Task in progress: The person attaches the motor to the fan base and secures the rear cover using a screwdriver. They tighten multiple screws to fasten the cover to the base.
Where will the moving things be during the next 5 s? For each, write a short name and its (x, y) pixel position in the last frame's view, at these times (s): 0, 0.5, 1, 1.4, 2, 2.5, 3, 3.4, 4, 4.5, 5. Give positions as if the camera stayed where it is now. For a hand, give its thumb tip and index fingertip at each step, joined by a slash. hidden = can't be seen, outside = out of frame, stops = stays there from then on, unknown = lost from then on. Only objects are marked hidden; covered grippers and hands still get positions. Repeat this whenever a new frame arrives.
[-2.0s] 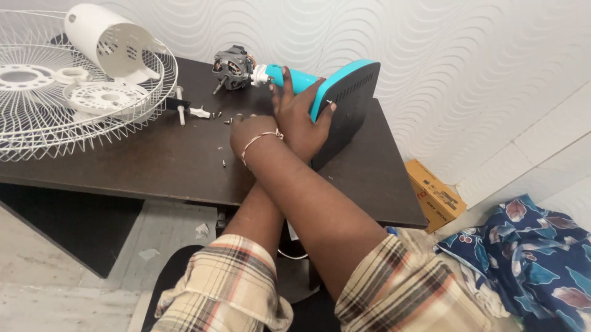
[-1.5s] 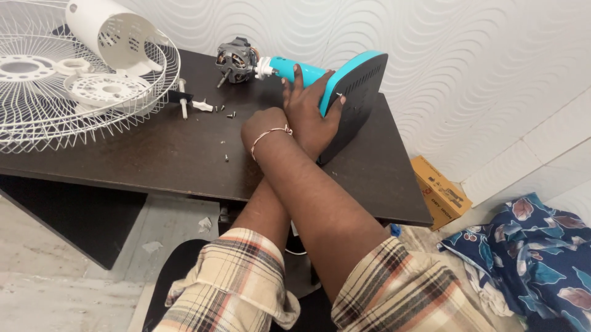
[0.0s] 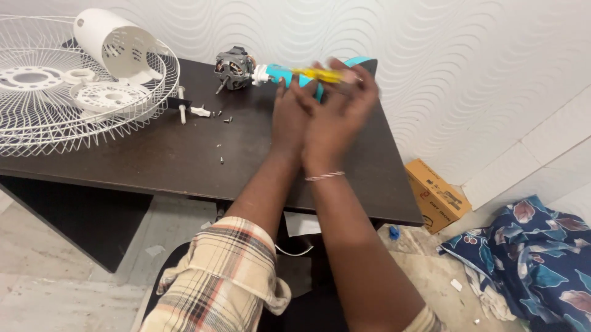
turquoise fan base with black bottom cover and motor: (356, 65) (338, 99) (338, 101) (337, 102) (338, 103) (337, 102) (338, 101) (338, 102) stops
yellow screwdriver: (316, 74) (370, 114) (370, 113) (369, 113) (370, 110) (361, 120) (366, 116) (367, 109) (361, 110) stops
left hand: (331, 97)/(327, 68) (333, 99)/(322, 75) (331, 99)/(321, 76) (331, 100)/(322, 76) (331, 100)/(323, 75) (331, 101)/(323, 76) (330, 100)/(322, 75) (330, 100)/(320, 77) (326, 101)/(315, 82) stops
right hand: (350, 78)/(356, 67) (386, 118)/(405, 114) (383, 114)/(403, 108) (383, 112)/(402, 106) (389, 110)/(404, 102) (376, 119)/(384, 118) (380, 115)/(391, 113) (381, 101)/(390, 101) (369, 116)/(369, 104) (366, 113)/(378, 109) (367, 110)/(380, 106)

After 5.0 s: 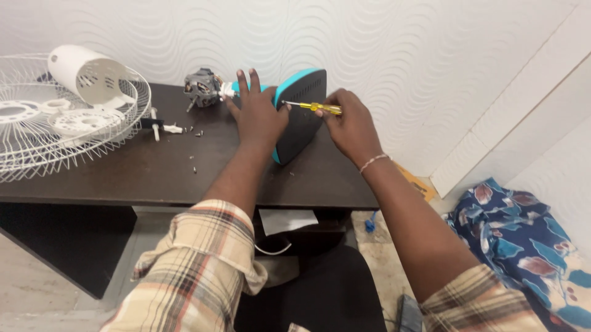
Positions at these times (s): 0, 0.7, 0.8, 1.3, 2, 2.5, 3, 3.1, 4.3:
right hand: (319, 109)/(330, 105) (312, 113)/(322, 117) (311, 117)/(322, 114) (311, 115)/(323, 109) (316, 116)/(324, 113) (316, 112)/(322, 118) (317, 107)/(321, 107) stops

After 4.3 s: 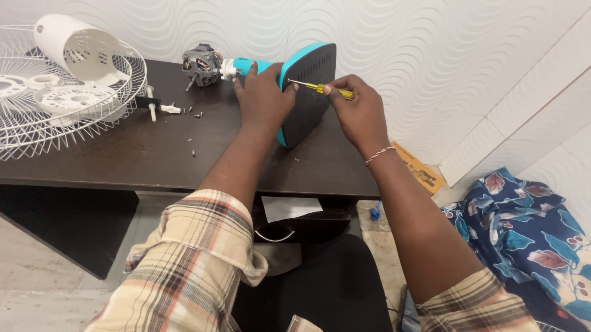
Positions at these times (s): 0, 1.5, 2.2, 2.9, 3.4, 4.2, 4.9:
yellow screwdriver: (322, 89) (319, 95) (252, 147) (223, 137) (231, 137) stops
small silver screw: (290, 80) (293, 77) (304, 69) stops
left hand: (297, 87)/(284, 68) (299, 90)/(285, 64) (194, 130)/(195, 123) (203, 139)/(195, 136) (201, 138)/(193, 137) (201, 139)/(195, 137) (249, 128)/(244, 116)
right hand: (325, 85)/(331, 90) (329, 90)/(327, 101) (253, 153)/(262, 143) (229, 134)/(240, 126) (241, 126)/(248, 134) (248, 131)/(247, 133) (311, 98)/(310, 93)

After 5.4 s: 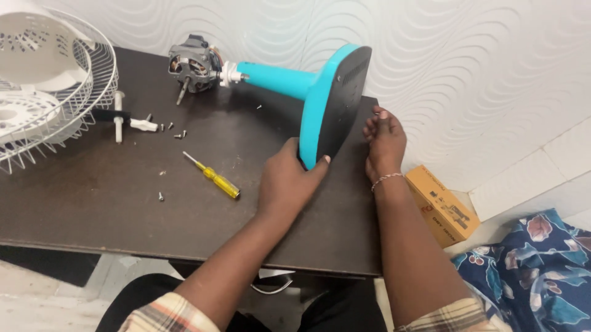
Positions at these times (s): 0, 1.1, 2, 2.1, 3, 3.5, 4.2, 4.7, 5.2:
turquoise fan base with black bottom cover and motor: (325, 97) (292, 75) (296, 74) (297, 72) (304, 69) (301, 68) (311, 64) (315, 67) (316, 66)
yellow screwdriver: (212, 176) (212, 176) (212, 176) (212, 176) (212, 176) (212, 176) (212, 176) (230, 146) (430, 114)
small silver screw: (377, 114) (370, 106) (363, 119) (363, 119) (361, 119) (360, 121) (361, 110) (366, 115) (364, 115)
left hand: (327, 157)/(307, 152) (355, 118)/(351, 108) (352, 117)/(349, 114) (353, 119)/(350, 115) (352, 116)/(347, 112) (352, 118)/(346, 112) (352, 117)/(341, 107) (350, 137)/(347, 113) (360, 115)/(339, 101)
right hand: (383, 110)/(373, 108) (381, 105)/(367, 98) (369, 114)/(370, 108) (367, 115)/(370, 108) (366, 115)/(360, 119) (365, 118)/(360, 119) (235, 175)/(243, 155) (238, 159)/(249, 151) (480, 120)/(445, 116)

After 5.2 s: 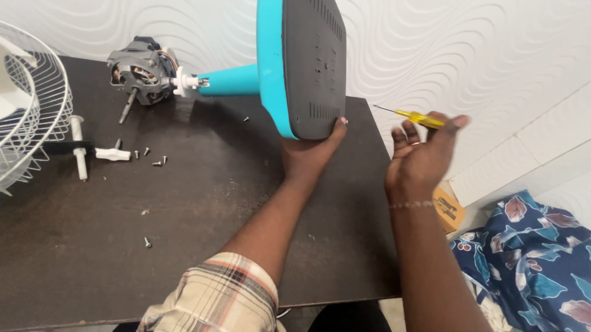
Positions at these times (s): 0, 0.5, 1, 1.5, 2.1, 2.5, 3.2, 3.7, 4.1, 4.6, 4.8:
yellow screwdriver: (416, 117) (391, 133) (383, 132) (386, 128) (385, 127) (383, 126) (380, 128) stops
left hand: (343, 123)/(319, 108) (344, 125)/(322, 114) (343, 125)/(322, 115) (343, 126)/(322, 115) (341, 127)/(319, 116) (341, 124)/(326, 122) (338, 122)/(328, 127) stops
right hand: (464, 121)/(427, 117) (432, 130)/(406, 133) (419, 124)/(396, 131) (399, 124)/(418, 114) (400, 123)/(418, 110) (411, 121)/(415, 109) (403, 122)/(418, 107) (402, 121)/(411, 108) (397, 121)/(409, 110) (393, 122)/(402, 110) (385, 122)/(400, 110)

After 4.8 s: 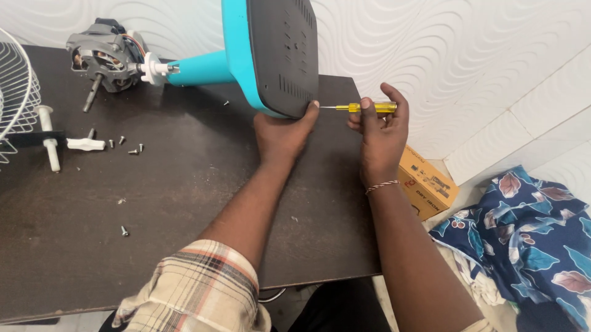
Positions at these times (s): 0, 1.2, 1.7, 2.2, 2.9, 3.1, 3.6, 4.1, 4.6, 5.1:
right hand: (366, 99)/(382, 86) (372, 100)/(380, 90) (371, 97)/(378, 86) (364, 100)/(380, 89) (366, 100)/(376, 91) (365, 97)/(371, 98) (358, 99)/(377, 91) (367, 97)/(386, 81) (364, 98)/(374, 96) (377, 99)/(371, 103)

